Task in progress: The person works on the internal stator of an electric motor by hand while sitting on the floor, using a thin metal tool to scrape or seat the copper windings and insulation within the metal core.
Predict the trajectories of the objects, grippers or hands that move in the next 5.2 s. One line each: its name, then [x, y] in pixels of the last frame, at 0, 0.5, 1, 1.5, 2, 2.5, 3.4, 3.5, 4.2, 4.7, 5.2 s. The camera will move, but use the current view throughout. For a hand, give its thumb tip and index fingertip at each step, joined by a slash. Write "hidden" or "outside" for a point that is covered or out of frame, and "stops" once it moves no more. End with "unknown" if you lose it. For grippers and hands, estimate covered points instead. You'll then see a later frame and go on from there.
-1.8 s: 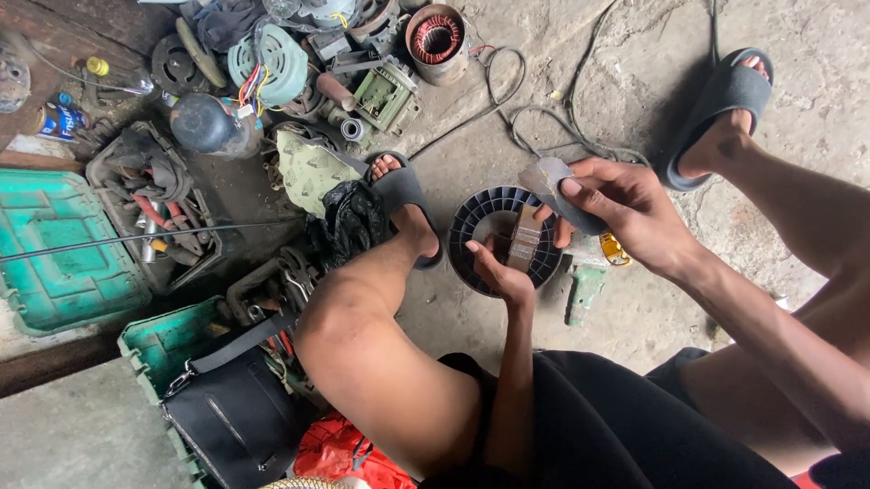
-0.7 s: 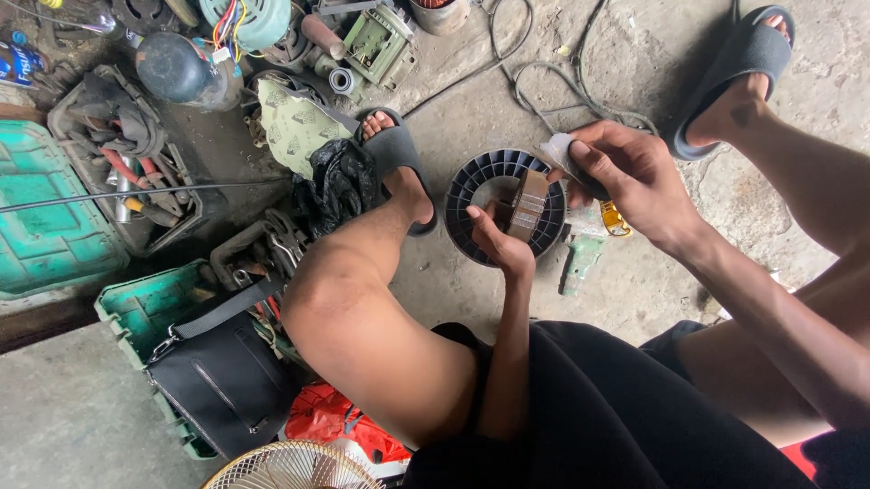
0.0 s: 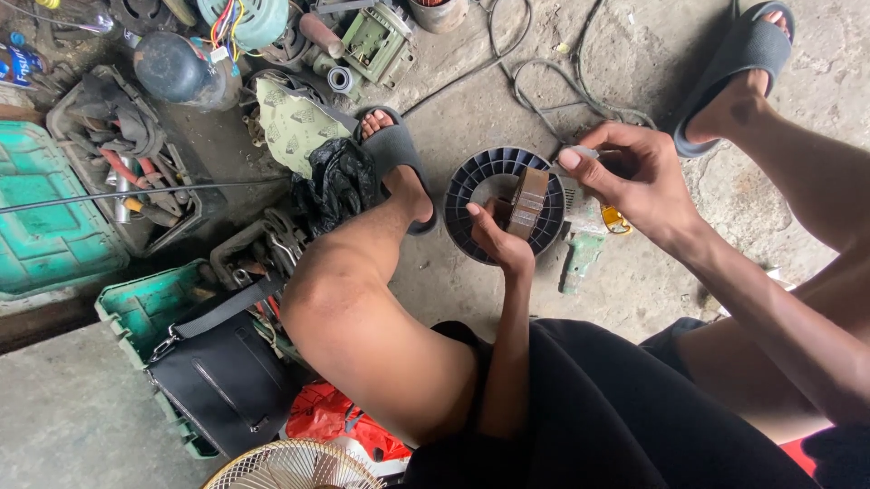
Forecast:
folded piece of sandpaper: [579, 156] [552, 182] [549, 215] [587, 148] [557, 175] [552, 165] [528, 181] [534, 173] [529, 172] [533, 174] [534, 165]
left hand: [469, 205]/[512, 198] [468, 205]/[514, 203] [469, 208]/[515, 202] [471, 207]/[509, 201] [490, 185]/[510, 218] [480, 194]/[518, 207] [480, 208]/[521, 199] [483, 204]/[517, 196] [482, 205]/[482, 188] [471, 199]/[515, 203] [486, 201]/[509, 198]
right hand: [567, 162]/[574, 168] [555, 195]/[548, 190] [552, 227]/[543, 222] [580, 148]/[584, 145] [551, 190]/[558, 158] [546, 163]/[565, 160] [518, 195]/[540, 190] [521, 174]/[544, 176] [523, 184]/[545, 186] [527, 186]/[549, 184] [523, 162]/[550, 163]

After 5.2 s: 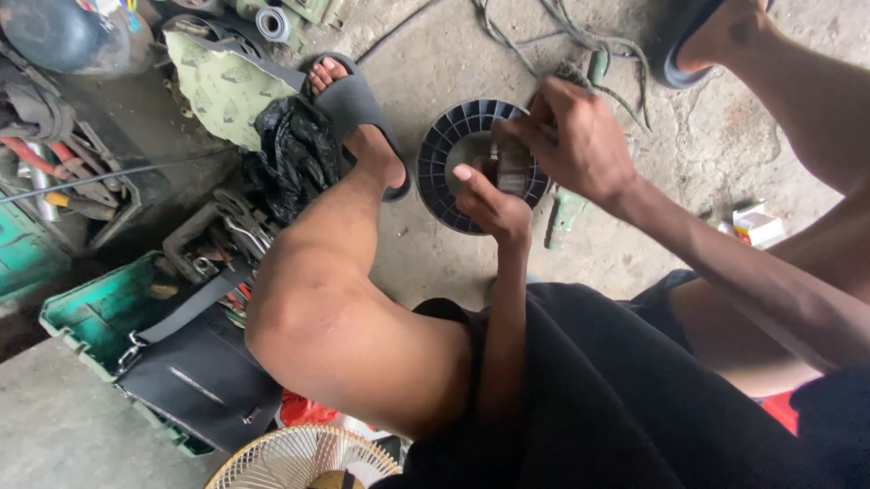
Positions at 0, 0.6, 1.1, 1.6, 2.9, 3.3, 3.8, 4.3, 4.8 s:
folded piece of sandpaper: [522, 126] [582, 93] [521, 166] [536, 169] [537, 173] [516, 165] [546, 138] [544, 171] [542, 174]
left hand: [470, 170]/[493, 163] [461, 176]/[504, 164] [467, 170]/[499, 145] [449, 172]/[506, 162] [456, 167]/[513, 176] [456, 168]/[513, 176] [466, 166]/[504, 166] [453, 160]/[503, 150] [452, 164]/[510, 168]
right hand: [509, 123]/[540, 123] [551, 90]/[586, 90] [516, 172]/[523, 164] [529, 181]/[542, 167] [532, 179]/[547, 170] [512, 170]/[528, 165] [520, 143]/[547, 133] [537, 179]/[535, 157] [537, 186]/[544, 170]

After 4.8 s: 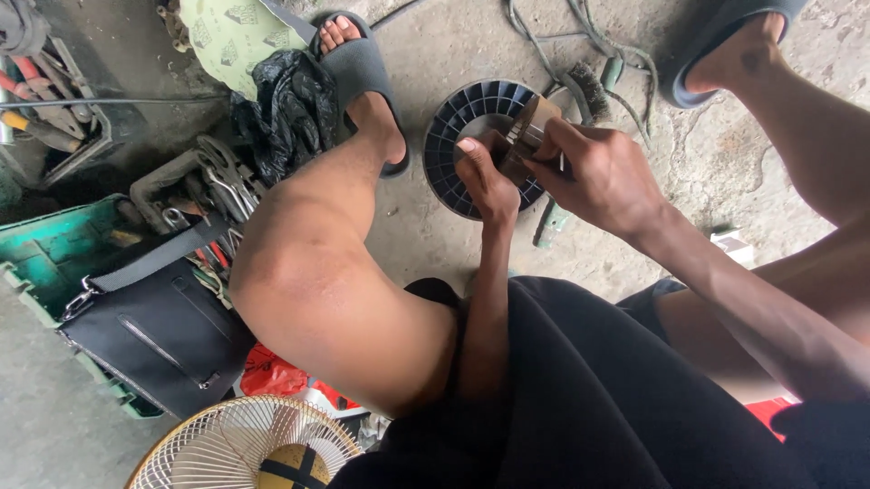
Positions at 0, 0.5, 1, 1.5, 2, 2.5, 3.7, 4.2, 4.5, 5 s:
folded piece of sandpaper: [546, 162] [545, 152] [545, 160] [543, 160] [543, 161] [537, 134] [546, 152] [536, 147] [536, 135] [557, 149]
right hand: [540, 173]/[550, 158] [531, 162]/[540, 147] [538, 169]/[545, 157] [535, 167]/[543, 157] [531, 168]/[538, 160] [522, 135]/[535, 134] [538, 155]/[548, 149] [521, 154]/[528, 145] [517, 142]/[530, 135] [537, 157]/[556, 152]

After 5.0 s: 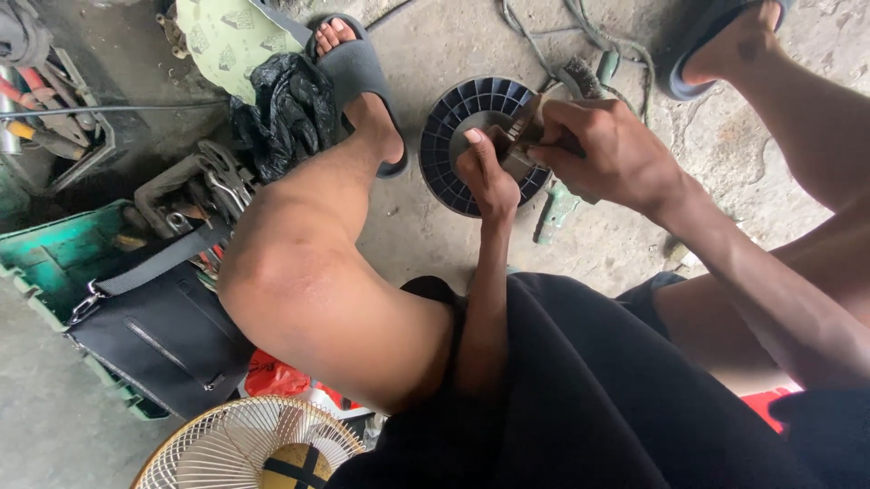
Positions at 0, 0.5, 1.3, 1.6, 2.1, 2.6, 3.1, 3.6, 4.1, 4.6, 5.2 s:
rusty motor stator core: [523, 139] [517, 152] [526, 142] [527, 137] [532, 136] [533, 138] [531, 141] [523, 144] [526, 137] [520, 137] [505, 141]
folded piece of sandpaper: [559, 145] [533, 135] [555, 123] [553, 113] [563, 127] [555, 100] [567, 93] [549, 145] [557, 92] [563, 144] [545, 156]
left hand: [473, 134]/[513, 146] [469, 136]/[507, 143] [475, 134]/[512, 149] [472, 134]/[509, 150] [477, 130]/[515, 142] [478, 137]/[514, 151] [480, 143]/[515, 149] [471, 143]/[520, 148] [467, 139]/[516, 156] [511, 111]/[514, 129] [520, 122]/[510, 123]
right hand: [539, 154]/[557, 148] [510, 136]/[532, 131] [530, 130]/[559, 119] [532, 120]/[562, 113] [543, 136]/[573, 126] [530, 99]/[559, 93] [546, 88]/[572, 87] [523, 102]/[548, 107] [535, 85]/[557, 82] [550, 94]/[548, 113] [527, 101]/[532, 116]

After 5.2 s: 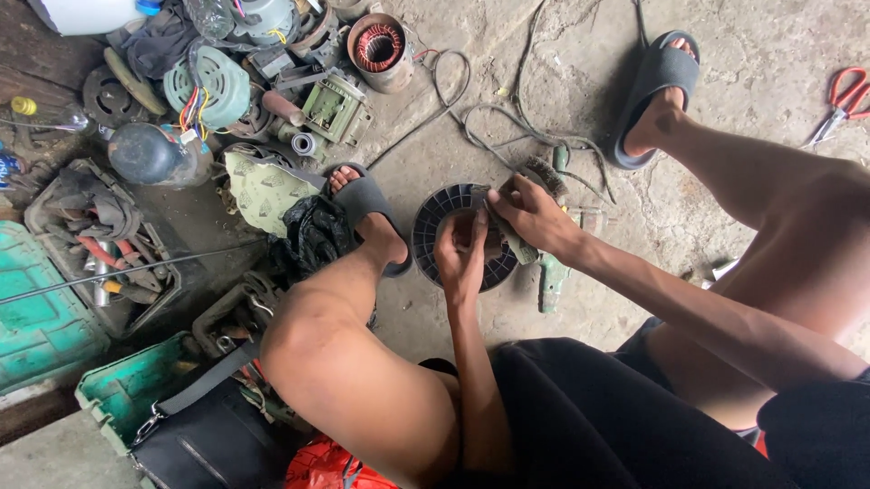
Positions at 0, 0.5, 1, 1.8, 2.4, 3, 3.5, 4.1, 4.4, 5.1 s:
rusty motor stator core: [477, 228] [472, 234] [478, 239] [487, 243] [479, 230] [472, 229] [485, 229] [486, 230] [477, 229] [481, 237]
folded piece of sandpaper: [513, 234] [518, 241] [515, 240] [513, 247] [514, 246] [512, 205] [489, 214] [512, 248] [514, 250] [504, 224]
left hand: [484, 212]/[480, 213] [468, 213]/[470, 221] [475, 224]/[474, 223] [484, 206]/[491, 225] [472, 210]/[477, 218] [445, 223]/[494, 230] [467, 229]/[493, 223] [466, 226]/[488, 224] [444, 220]/[487, 226] [450, 239]/[484, 262]
right hand: [485, 196]/[497, 204] [486, 212]/[495, 217] [489, 205]/[497, 216] [484, 214]/[493, 218] [487, 211]/[498, 213] [498, 207]/[503, 197] [470, 213]/[490, 205] [482, 226]/[496, 216] [481, 229]/[495, 217] [478, 203]/[497, 200]

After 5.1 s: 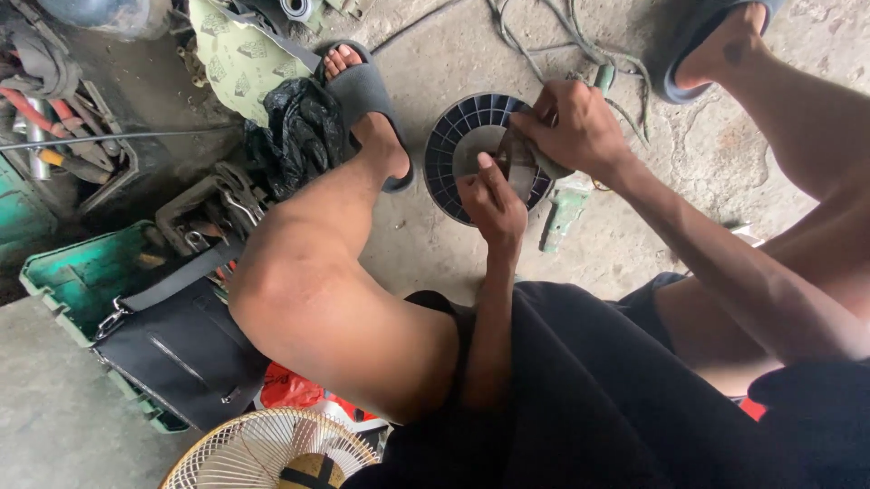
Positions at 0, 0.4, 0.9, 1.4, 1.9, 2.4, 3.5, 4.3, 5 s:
rusty motor stator core: [517, 163] [514, 170] [510, 162] [507, 174] [510, 170] [511, 171] [483, 151] [478, 142] [483, 144]
folded piece of sandpaper: [541, 152] [534, 177] [525, 161] [521, 188] [519, 178] [520, 170] [505, 165] [498, 156] [499, 152]
left hand: [481, 160]/[513, 193] [471, 170]/[467, 141] [480, 157]/[493, 170] [476, 159]/[499, 182] [476, 157]/[500, 177] [475, 159]/[500, 185] [479, 153]/[461, 146] [475, 139]/[457, 131] [467, 139]/[475, 148]
right hand: [517, 122]/[539, 121] [510, 137]/[529, 134] [510, 113]/[532, 113] [495, 141]/[522, 136] [508, 129]/[530, 122] [508, 124]/[531, 125] [488, 124]/[514, 124] [481, 115]/[512, 102] [491, 111]/[514, 109]

